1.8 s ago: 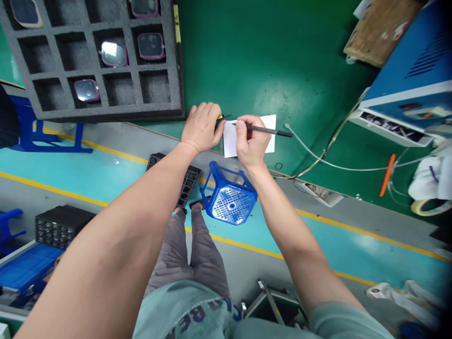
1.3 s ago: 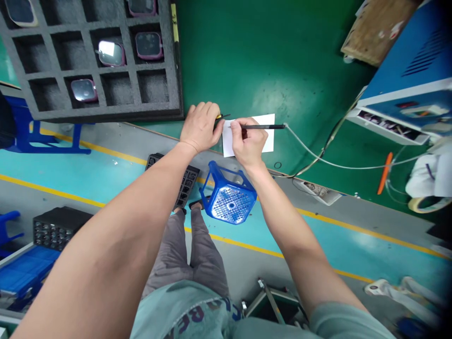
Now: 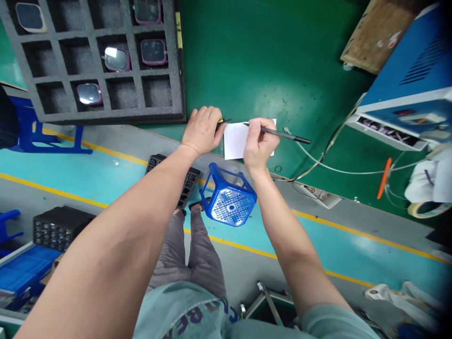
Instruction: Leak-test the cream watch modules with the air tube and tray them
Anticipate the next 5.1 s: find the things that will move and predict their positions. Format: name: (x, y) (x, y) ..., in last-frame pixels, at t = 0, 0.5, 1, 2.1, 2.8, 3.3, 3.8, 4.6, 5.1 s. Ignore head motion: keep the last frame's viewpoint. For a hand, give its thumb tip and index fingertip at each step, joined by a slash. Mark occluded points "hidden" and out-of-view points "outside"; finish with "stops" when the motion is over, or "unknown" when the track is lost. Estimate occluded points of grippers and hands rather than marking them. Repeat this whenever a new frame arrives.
black pen: (278, 133) (270, 139) (262, 138) (271, 139) (268, 137) (271, 136) (272, 135) (274, 134) (270, 137)
left hand: (226, 124)/(220, 122) (229, 125)/(222, 121) (231, 124)/(222, 122) (232, 125)/(222, 122) (230, 125)/(222, 122) (231, 125)/(222, 122) (230, 124)/(221, 121) (232, 124)/(230, 123) (232, 125)/(223, 121)
right hand: (258, 123)/(248, 126) (248, 132)/(240, 136) (242, 133)/(236, 137) (251, 132)/(242, 137) stops

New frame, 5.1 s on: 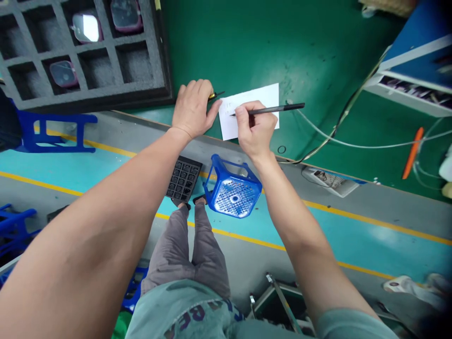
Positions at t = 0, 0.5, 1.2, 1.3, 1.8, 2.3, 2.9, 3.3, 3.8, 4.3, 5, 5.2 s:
black pen: (268, 110) (262, 112) (266, 111) (265, 112) (265, 112) (266, 112) (273, 109) (270, 112) (274, 112) (269, 123) stops
right hand: (242, 107)/(235, 115) (236, 111)/(232, 118) (240, 110)/(234, 118) (239, 110)/(233, 119) (238, 112)/(233, 119) (238, 113)/(233, 120) (246, 109)/(239, 117) (243, 111)/(237, 119) (247, 110)/(239, 118) (244, 118)/(237, 125) stops

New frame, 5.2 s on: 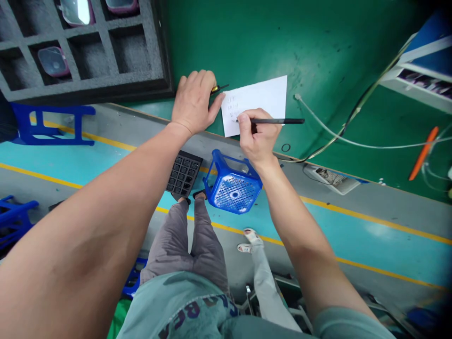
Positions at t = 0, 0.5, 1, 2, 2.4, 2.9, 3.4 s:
black pen: (270, 121) (270, 122) (280, 123) (276, 121) (250, 147) (262, 147) outside
white paper slip with handwriting: (254, 106) (254, 106) (254, 106) (254, 106) (250, 118) (252, 111) (322, 36)
left hand: (224, 97)/(222, 95) (229, 97)/(218, 97) (227, 96)/(218, 96) (228, 97)/(219, 95) (228, 94)/(218, 93) (221, 90)/(214, 93) (224, 107)/(214, 97)
right hand: (245, 116)/(237, 123) (243, 118)/(237, 126) (252, 116)/(244, 126) (255, 113)/(245, 120) (239, 143)/(237, 130) (246, 128)/(244, 132) outside

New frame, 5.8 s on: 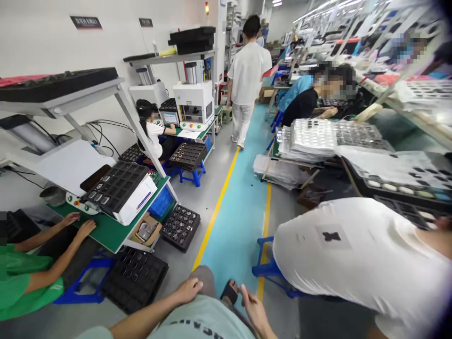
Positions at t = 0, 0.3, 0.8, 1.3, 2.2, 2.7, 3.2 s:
black pen: hidden (234, 210) (232, 166) (213, 146) (207, 158) (204, 153) hidden
left hand: (205, 285)/(202, 282) (219, 219)/(221, 224) (224, 171)/(226, 174) (213, 151)/(216, 155) (209, 159)/(212, 161) (203, 161)/(206, 164) (198, 169)/(198, 172)

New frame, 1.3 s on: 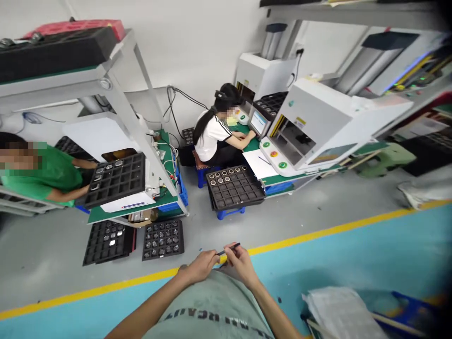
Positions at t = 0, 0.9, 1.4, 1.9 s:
black pen: (228, 249) (203, 250) (237, 213) hidden
left hand: (218, 256)/(217, 266) (201, 258)/(208, 260) (221, 224)/(222, 228) (223, 209)/(221, 211)
right hand: (225, 248)/(225, 251) (196, 253)/(200, 255) (231, 213)/(236, 218) (260, 232)/(261, 236)

